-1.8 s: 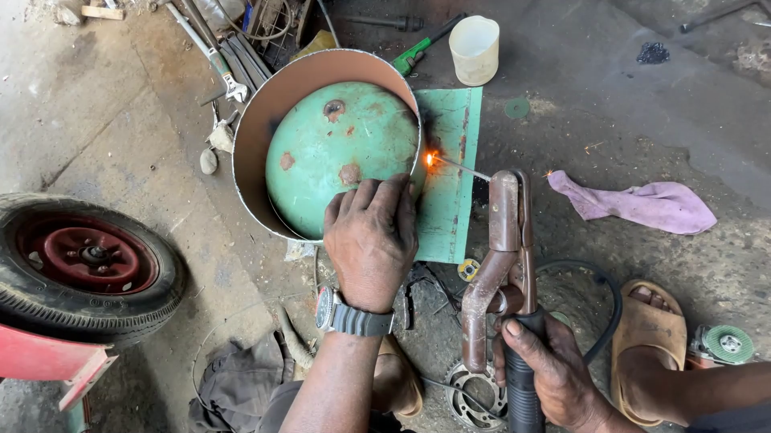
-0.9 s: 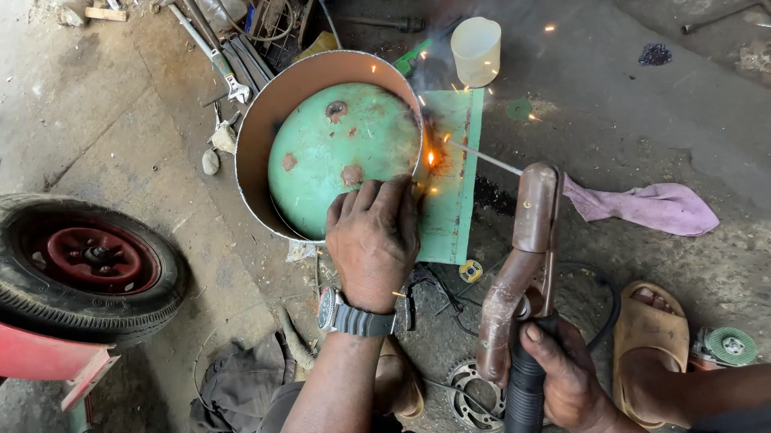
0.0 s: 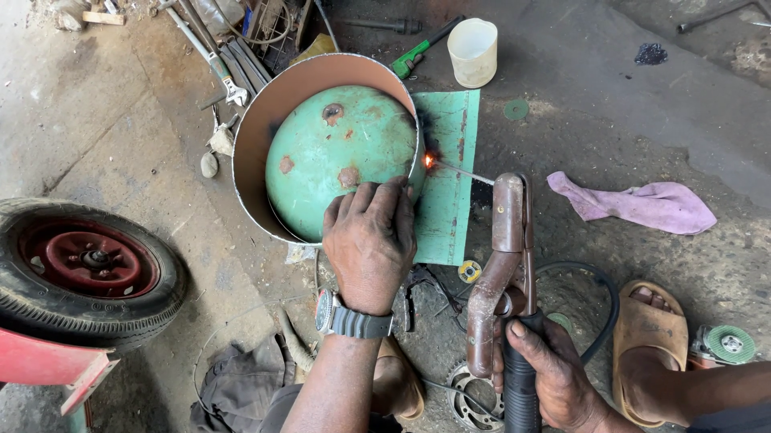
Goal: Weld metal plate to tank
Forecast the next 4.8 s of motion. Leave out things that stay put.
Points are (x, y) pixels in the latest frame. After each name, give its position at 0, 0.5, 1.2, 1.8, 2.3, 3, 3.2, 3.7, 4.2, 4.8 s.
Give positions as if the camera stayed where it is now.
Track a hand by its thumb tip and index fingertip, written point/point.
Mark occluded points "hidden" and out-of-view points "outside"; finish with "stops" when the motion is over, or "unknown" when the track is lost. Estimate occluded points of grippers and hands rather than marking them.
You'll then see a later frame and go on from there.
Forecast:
brown welding electrode holder with rod: (505, 286) (503, 287) (514, 285) (502, 287) (502, 287) (507, 280) (505, 281) (496, 284) (508, 279) (522, 272)
left hand: (405, 192)/(405, 183) (406, 191)/(407, 183) (408, 190)/(406, 182) (407, 191)/(404, 186) (412, 171)/(411, 161) (408, 190)/(407, 181) (409, 190)/(407, 182) (408, 190)/(407, 183) (418, 176)/(414, 170) (407, 190)/(405, 181)
right hand: (511, 325)/(498, 355) (510, 326)/(494, 353) (522, 326)/(503, 359) (513, 326)/(497, 338) (518, 323)/(500, 335) (518, 317)/(500, 350) (516, 318)/(499, 350) (505, 322)/(498, 341) (556, 282)/(512, 307) (540, 310)/(517, 344)

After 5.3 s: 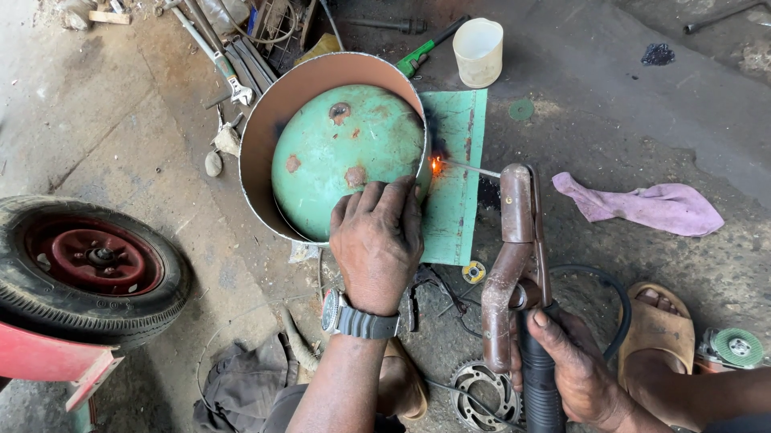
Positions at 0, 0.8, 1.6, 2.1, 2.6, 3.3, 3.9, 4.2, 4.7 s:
left hand: (414, 191)/(412, 183) (415, 191)/(412, 187) (415, 190)/(413, 183) (411, 217)/(416, 189) (414, 196)/(411, 184) (416, 189)/(413, 183) (421, 181)/(419, 173) (415, 189)/(411, 182) (412, 190)/(411, 183)
right hand: (533, 316)/(513, 346) (529, 316)/(504, 332) (527, 314)/(505, 332) (523, 313)/(506, 334) (535, 321)/(510, 336) (522, 323)/(507, 343) (520, 322)/(506, 343) (534, 314)/(510, 351) (532, 316)/(508, 352)

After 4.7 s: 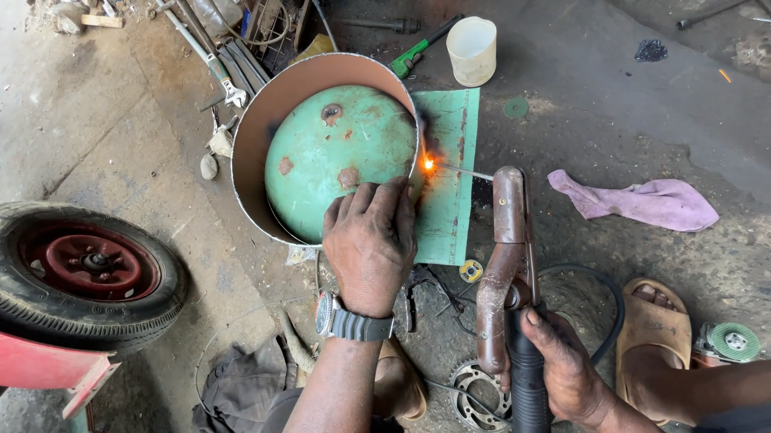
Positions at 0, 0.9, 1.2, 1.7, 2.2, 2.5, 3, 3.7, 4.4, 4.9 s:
brown welding electrode holder with rod: (510, 279) (527, 283) (519, 275) (505, 277) (494, 283) (511, 276) (509, 286) (515, 270) (504, 274) (530, 271)
left hand: (406, 190)/(405, 183) (409, 195)/(406, 184) (407, 191)/(405, 183) (408, 191)/(406, 183) (410, 192)/(406, 185) (410, 192)/(408, 183) (408, 191)/(408, 181) (409, 192)/(407, 184) (407, 214)/(407, 182) (410, 192)/(407, 183)
right hand: (528, 314)/(505, 351) (543, 326)/(520, 330) (536, 314)/(508, 341) (523, 311)/(502, 349) (510, 321)/(500, 339) (535, 315)/(510, 336) (515, 335)/(513, 311) (533, 300)/(510, 325) (528, 303)/(498, 324) (545, 308)/(527, 326)

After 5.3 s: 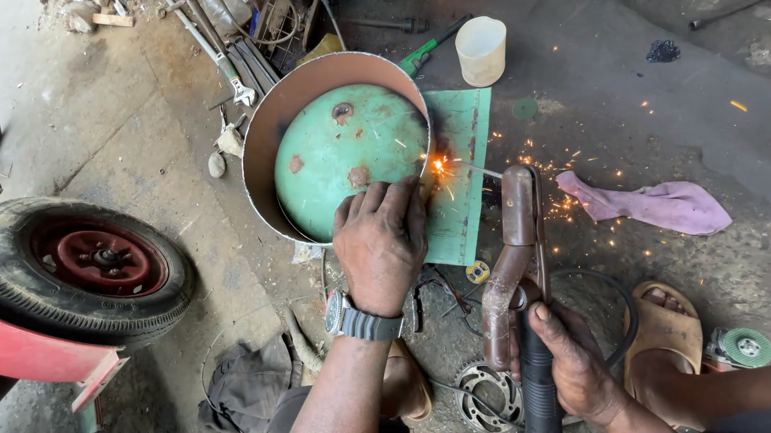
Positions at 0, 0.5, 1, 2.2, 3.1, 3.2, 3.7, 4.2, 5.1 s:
brown welding electrode holder with rod: (517, 277) (512, 278) (508, 277) (511, 279) (536, 269) (547, 265) (546, 269) (556, 269) (560, 268)
green metal tank with attached plate: (353, 156) (352, 155) (353, 156) (353, 157) (351, 158) (352, 159) (349, 162) (338, 153) (365, 168)
left hand: (419, 190)/(416, 181) (419, 191)/(417, 183) (420, 191)/(417, 185) (419, 190)/(415, 183) (416, 193)/(413, 180) (416, 203)/(412, 183) (376, 223)/(370, 218) (339, 212)/(336, 215) (388, 145)/(386, 117)
right hand: (536, 308)/(512, 335) (531, 307)/(508, 335) (528, 307)/(508, 331) (528, 309)/(505, 329) (552, 304)/(524, 318) (562, 300)/(526, 313) (562, 304)/(528, 310) (571, 306)/(539, 312) (580, 306)/(544, 315)

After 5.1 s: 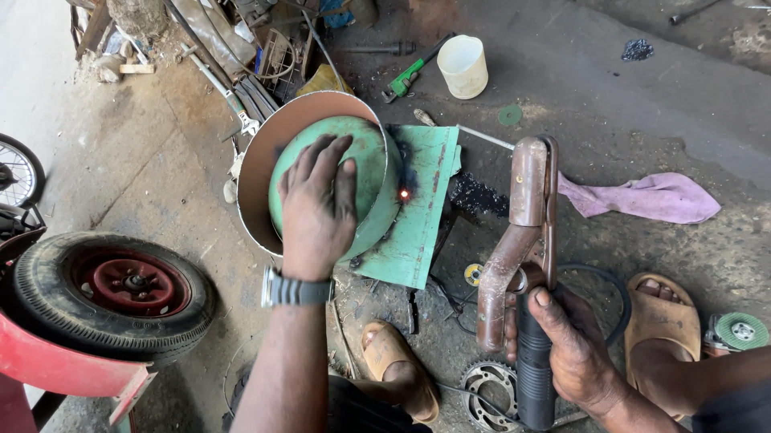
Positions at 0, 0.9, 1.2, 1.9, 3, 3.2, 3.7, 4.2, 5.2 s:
brown welding electrode holder with rod: (523, 261) (484, 288) (474, 293) (471, 295) (476, 293) (474, 295) (472, 295) (481, 294) (474, 298)
left hand: (350, 164)/(351, 139) (364, 182)/(385, 142) (362, 189)/(386, 142) (364, 192)/(390, 141) (362, 191)/(391, 141) (363, 193)/(391, 141) (369, 185)/(388, 141) (375, 180)/(390, 140) (389, 176)/(411, 134)
right hand: (539, 294)/(514, 306) (498, 317)/(486, 332) (490, 320)/(479, 335) (487, 323)/(477, 337) (490, 320)/(478, 334) (488, 320)/(479, 336) (490, 320)/(469, 307) (494, 324)/(477, 333) (487, 319)/(471, 335)

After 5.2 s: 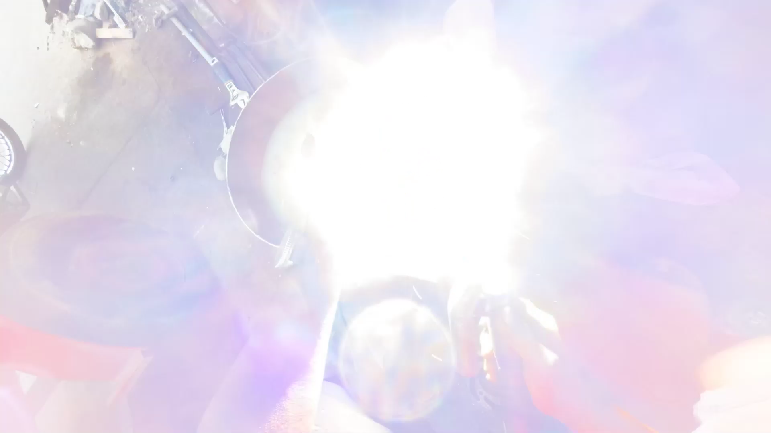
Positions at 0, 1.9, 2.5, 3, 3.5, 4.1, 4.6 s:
brown welding electrode holder with rod: (488, 286) (486, 285) (483, 286) (482, 286) (481, 286) (475, 294) (475, 296)
left hand: (399, 154)/(424, 107) (379, 171)/(413, 109) (375, 162)/(398, 113) (371, 170)/(398, 114) (370, 168)/(399, 114) (382, 159)/(400, 115) (371, 164)/(400, 114)
right hand: (504, 310)/(483, 325) (499, 312)/(485, 325) (500, 316)/(483, 328) (498, 313)/(483, 327) (496, 313)/(481, 330) (479, 322)/(474, 324) (487, 328)/(496, 323)

